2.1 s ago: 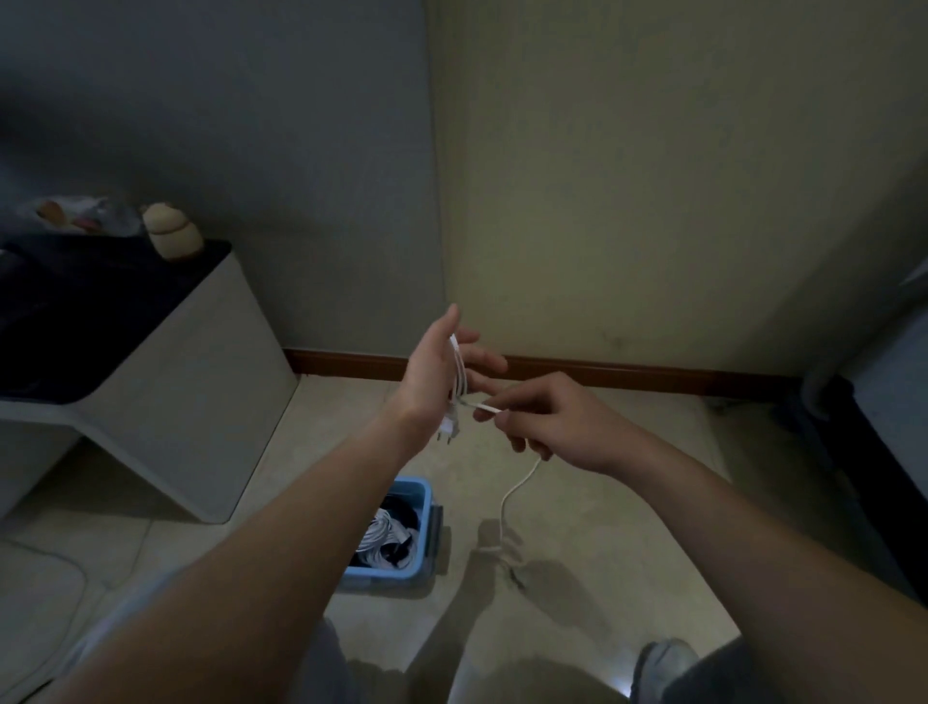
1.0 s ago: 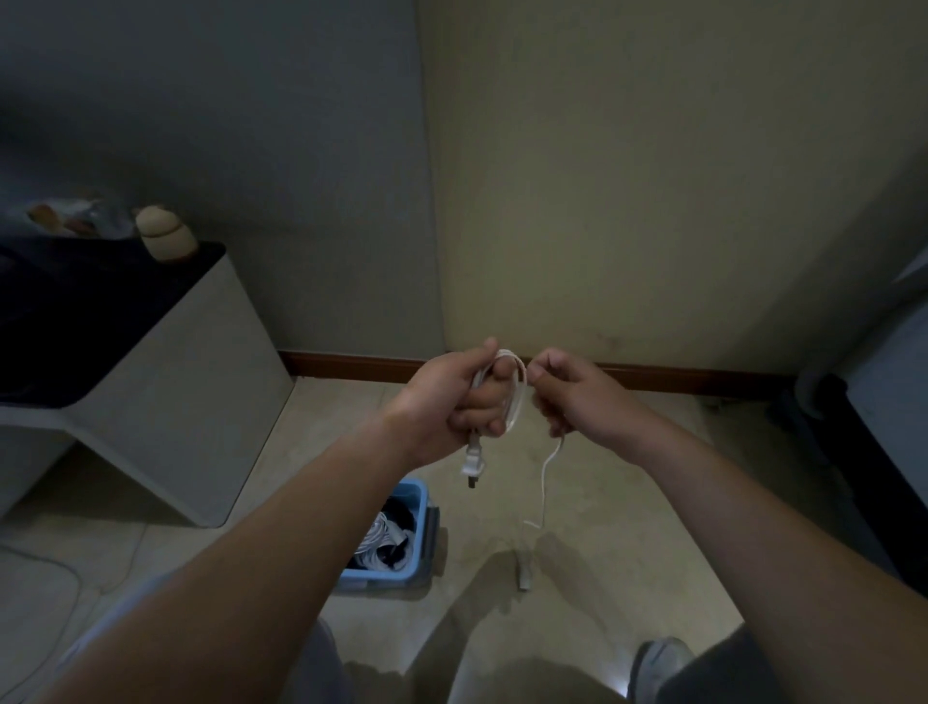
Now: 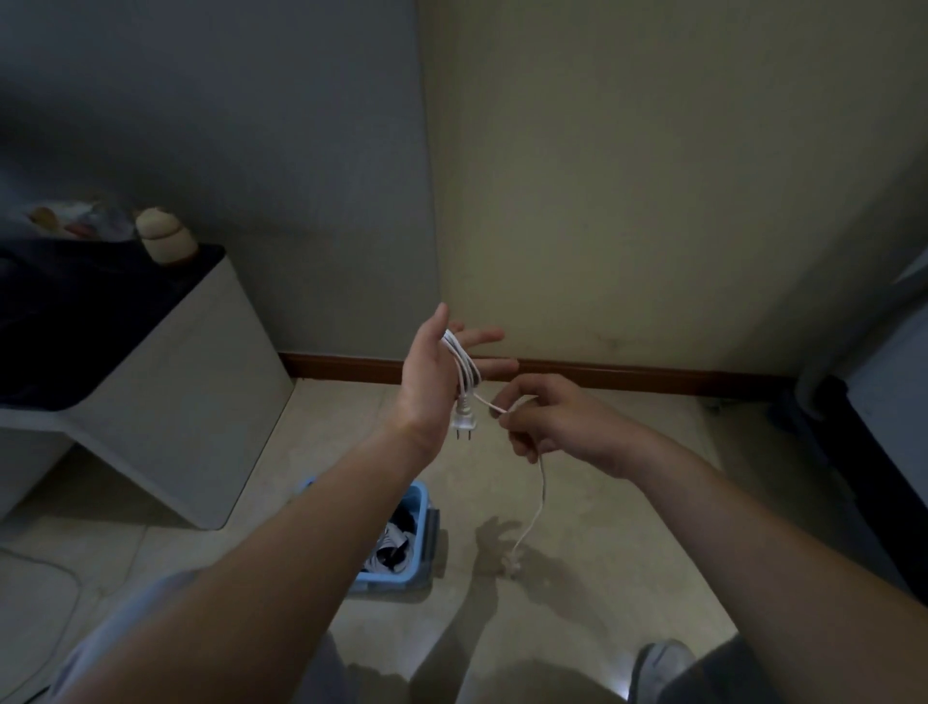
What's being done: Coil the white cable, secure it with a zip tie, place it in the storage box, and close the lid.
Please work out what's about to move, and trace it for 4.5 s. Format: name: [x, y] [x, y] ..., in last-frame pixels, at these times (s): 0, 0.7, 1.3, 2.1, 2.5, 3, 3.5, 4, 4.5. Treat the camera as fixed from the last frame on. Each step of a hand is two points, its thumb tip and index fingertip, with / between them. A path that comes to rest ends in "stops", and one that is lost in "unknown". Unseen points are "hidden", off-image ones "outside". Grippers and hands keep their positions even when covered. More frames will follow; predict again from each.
white power cable: [464, 373] [493, 400] [493, 381] [459, 370] [498, 402] [505, 389] [439, 369] [498, 388] [440, 510]
left hand: [447, 308]/[483, 321] [508, 348]/[529, 412] [475, 328]/[491, 355] [507, 342]/[503, 368] [517, 361]/[519, 423] [496, 342]/[503, 379] [388, 300]/[442, 323] [507, 343]/[512, 410] [492, 401]/[503, 452]
right hand: [502, 419]/[497, 415] [512, 371]/[544, 382] [527, 369]/[536, 387] [494, 394]/[502, 413] [509, 379]/[565, 386] [533, 357]/[533, 386] [493, 414]/[482, 434] [497, 390]/[510, 394] [491, 410]/[488, 415]

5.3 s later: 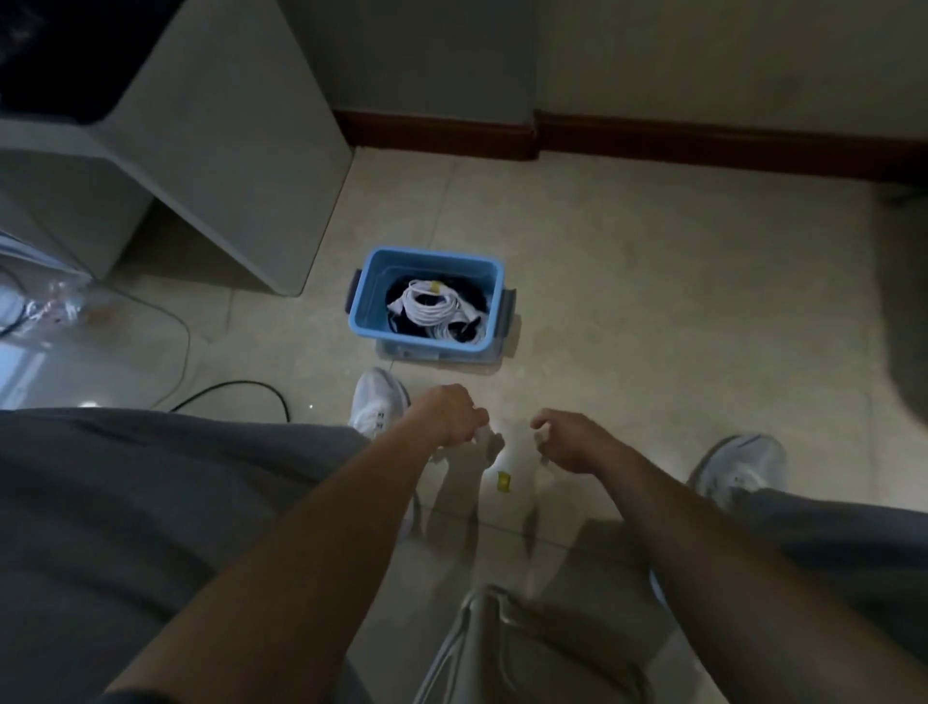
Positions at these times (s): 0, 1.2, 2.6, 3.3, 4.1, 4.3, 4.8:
white power cable: [467, 443] [522, 235] outside [561, 92] [573, 98] [576, 91] [575, 102]
yellow cable tie: [503, 480] [556, 283] outside outside [602, 21] [604, 17] [597, 35]
left hand: [482, 413]/[467, 428] [560, 245]/[519, 272] [541, 5]/[509, 55] outside/[651, 23] outside/[625, 42] [586, 43]/[614, 40] [590, 54]/[612, 45]
right hand: [542, 444]/[535, 427] [543, 275]/[571, 256] outside [609, 33]/outside [595, 52]/[619, 19] stops

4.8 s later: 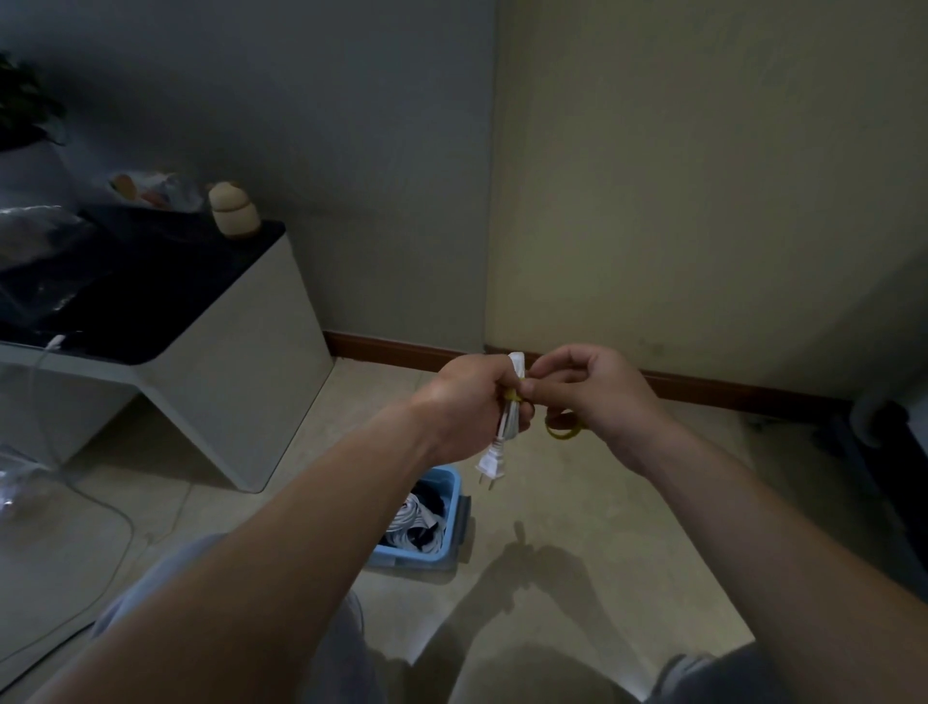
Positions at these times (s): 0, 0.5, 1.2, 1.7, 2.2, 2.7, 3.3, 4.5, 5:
white power cable: [509, 412] [511, 406] [516, 406] [514, 406] [521, 413] [525, 414] [548, 411] [534, 419] [535, 409]
yellow cable tie: [518, 396] [521, 382] [525, 381] [525, 377] [531, 384] [528, 390] [547, 397] [529, 411] [572, 383]
left hand: [516, 390]/[529, 379] [518, 388]/[534, 394] [525, 392]/[527, 390] [522, 391]/[534, 386] [530, 395]/[545, 392] [521, 406]/[531, 418] [540, 412]/[555, 386] [526, 393]/[535, 389] [532, 396]/[533, 375]
right hand: [518, 392]/[532, 377] [519, 384]/[538, 380] [521, 385]/[519, 373] [524, 389]/[519, 376] [532, 395]/[537, 384] [523, 398]/[530, 389] [548, 403]/[558, 394] [541, 409]/[543, 394] [551, 400]/[544, 378]

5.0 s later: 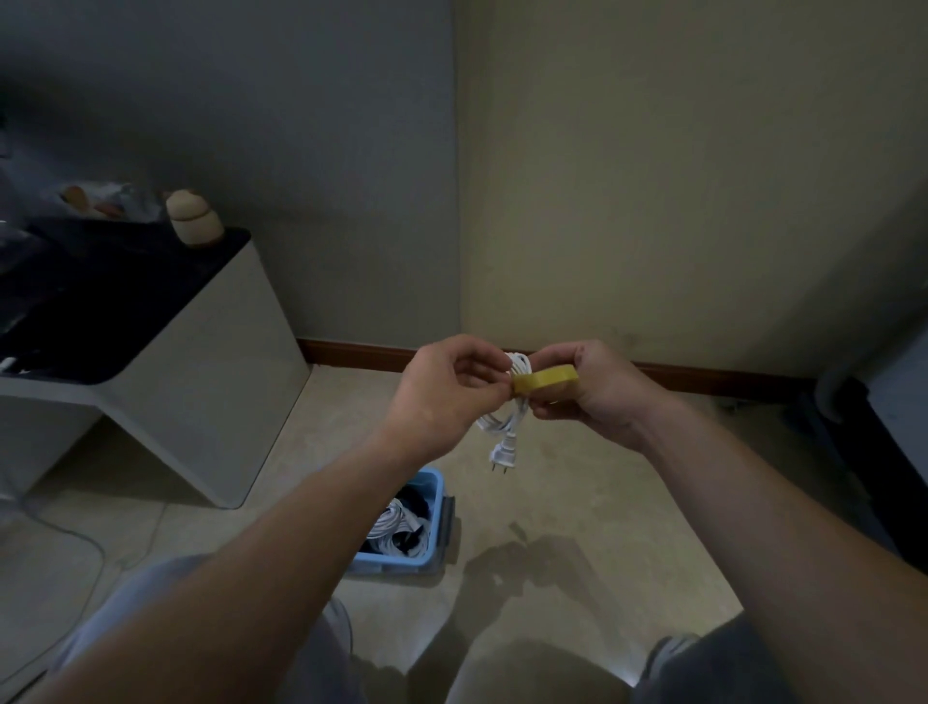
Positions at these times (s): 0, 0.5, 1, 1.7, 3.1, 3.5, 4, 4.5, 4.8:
white power cable: [508, 406] [511, 406] [506, 409] [477, 394] [485, 393] [493, 396] [501, 398] stops
yellow cable tie: [542, 379] [541, 380] [527, 386] [509, 366] [500, 360] [507, 362] stops
left hand: [503, 394]/[504, 373] [513, 386]/[502, 362] [513, 387]/[504, 373] [479, 361]/[483, 356] [495, 370]/[495, 349] [500, 372]/[501, 354] [500, 375]/[499, 360] [500, 375]/[498, 361] [508, 373]/[505, 359]
right hand: [523, 397]/[516, 375] [525, 394]/[534, 372] [512, 394]/[536, 373] [501, 380]/[494, 365] [506, 367]/[505, 366] [510, 373]/[508, 374] [506, 367]/[513, 369] [509, 374]/[503, 368] [511, 372]/[505, 365]

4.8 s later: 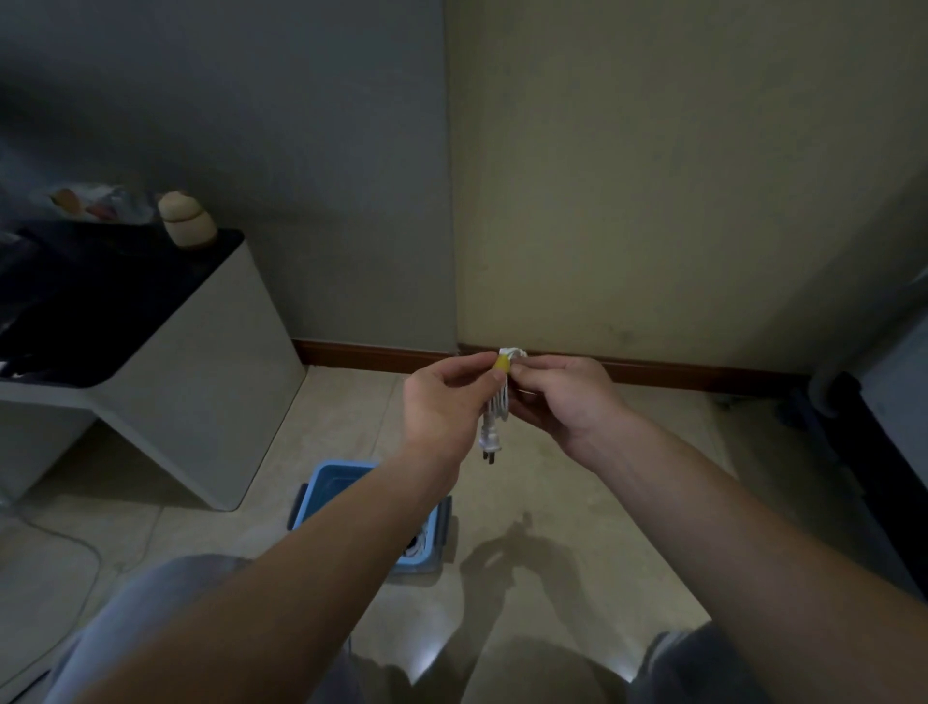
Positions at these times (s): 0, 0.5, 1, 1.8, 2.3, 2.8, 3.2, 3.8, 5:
white power cable: [497, 398] [509, 396] [502, 401] [504, 395] [505, 395] [487, 388] [478, 390] [399, 421] [385, 506]
yellow cable tie: [503, 363] [506, 364] [497, 374] [503, 370] [509, 368] [495, 362] [481, 361] [400, 386] [395, 487]
left hand: [501, 371]/[498, 357] [499, 368]/[505, 362] [499, 379]/[496, 363] [489, 369]/[479, 360] [498, 370]/[482, 359] [489, 363]/[468, 352] [480, 364]/[459, 354] [397, 390]/[392, 393] [379, 522]/[369, 505]
right hand: [505, 370]/[499, 363] [507, 359]/[498, 361] [498, 375]/[500, 377] [493, 371]/[499, 364] [497, 372]/[512, 368] [507, 363]/[493, 364] [485, 366]/[485, 363] [406, 389]/[402, 387] [390, 496]/[388, 482]

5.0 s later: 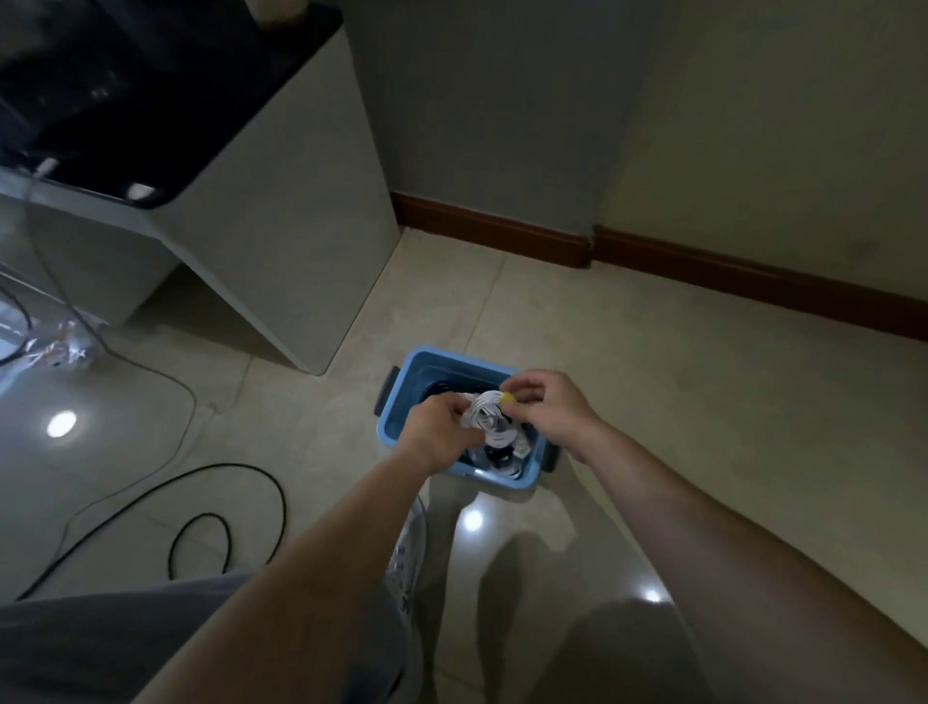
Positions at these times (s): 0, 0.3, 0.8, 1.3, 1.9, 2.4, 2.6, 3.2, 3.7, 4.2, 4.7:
white power cable: [493, 420] [496, 439] [505, 450] [506, 452] [654, 449] [725, 501] [715, 501] stops
yellow cable tie: [508, 399] [509, 422] [516, 432] [516, 435] [666, 430] [732, 485] stops
blue storage box: [467, 417] [467, 417] [474, 420] [469, 424] [599, 412] [661, 461] [664, 461] [676, 468] stops
translucent box lid: [496, 491] [496, 491] [496, 491] [496, 491] [496, 491] [496, 491] [496, 491] [478, 425] [368, 414] [397, 414] [452, 400]
left hand: [483, 436]/[472, 412] [484, 452]/[469, 437] [439, 401]/[432, 396] [408, 420]/[387, 400] [530, 401]/[514, 394] [595, 439]/[590, 440] [560, 419]/[545, 405] [440, 428]/[408, 404] [399, 415]/[381, 402] [442, 439]/[440, 447] [438, 370]/[448, 383]
right hand: [500, 409]/[501, 392] [508, 425]/[501, 415] [554, 413]/[561, 399] [542, 438]/[539, 443] [693, 422]/[697, 440] [743, 468]/[766, 483] [697, 416]/[724, 408] [501, 433]/[546, 422] [470, 439]/[505, 439] [447, 437]/[463, 441] [522, 390]/[510, 392]

